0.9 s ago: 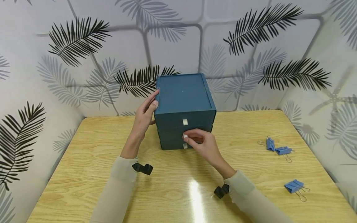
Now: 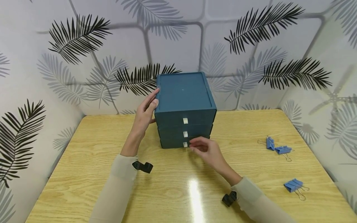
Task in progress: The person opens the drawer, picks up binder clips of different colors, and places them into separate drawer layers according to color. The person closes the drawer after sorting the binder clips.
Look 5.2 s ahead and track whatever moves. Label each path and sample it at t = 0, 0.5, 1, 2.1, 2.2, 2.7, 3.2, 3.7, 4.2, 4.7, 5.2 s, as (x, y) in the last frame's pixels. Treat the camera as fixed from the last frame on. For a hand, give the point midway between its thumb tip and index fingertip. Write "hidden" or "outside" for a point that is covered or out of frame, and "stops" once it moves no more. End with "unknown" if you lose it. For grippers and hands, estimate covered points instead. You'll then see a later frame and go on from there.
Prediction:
teal drawer with white pull tab: (185, 143) (184, 143) (184, 143) (186, 151) (186, 153) (186, 157) stops
right hand: (190, 143) (186, 143) (184, 143) (185, 156) (185, 158) (186, 165) (186, 167) (189, 166) (208, 163) (234, 159) (257, 161)

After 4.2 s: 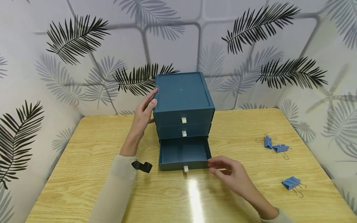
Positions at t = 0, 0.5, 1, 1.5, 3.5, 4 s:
blue binder clip: (292, 183) (292, 183) (292, 183) (292, 183) (283, 171) (276, 165)
right hand: (207, 162) (232, 158) (255, 160) (278, 161) (273, 166) (266, 159)

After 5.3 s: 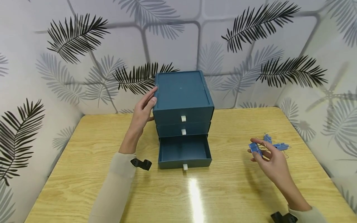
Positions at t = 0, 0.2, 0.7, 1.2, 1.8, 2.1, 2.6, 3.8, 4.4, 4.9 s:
blue binder clip: (255, 149) (253, 149) (243, 148) (232, 148) (220, 146) (212, 147) (200, 150) (174, 152) (168, 157) (169, 158)
right hand: (246, 143) (243, 143) (237, 147) (228, 145) (216, 143) (210, 144) (199, 146) (178, 148) (172, 151) (172, 151)

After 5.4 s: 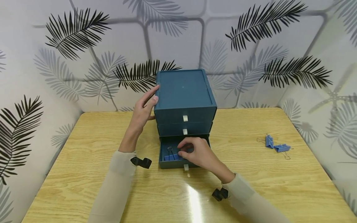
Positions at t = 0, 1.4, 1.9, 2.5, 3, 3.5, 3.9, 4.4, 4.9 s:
right hand: (179, 148) (227, 149) (246, 149) (268, 144) (277, 142) (274, 143) (273, 144) (278, 143) (272, 140)

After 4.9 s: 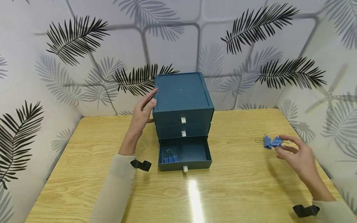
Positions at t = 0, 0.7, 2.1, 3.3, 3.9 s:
blue binder clip: (277, 142) (265, 141) (239, 143) (214, 151) (204, 151)
right hand: (270, 140) (256, 139) (237, 141) (214, 146) (205, 146)

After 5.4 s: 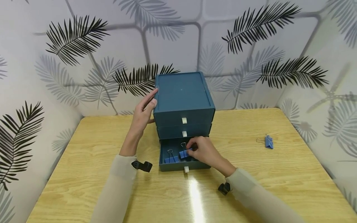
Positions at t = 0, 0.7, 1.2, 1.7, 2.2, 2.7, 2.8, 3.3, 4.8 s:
right hand: (187, 148) (185, 148) (191, 144) (203, 138) (218, 133) (236, 133) (239, 134) (255, 133) (260, 138)

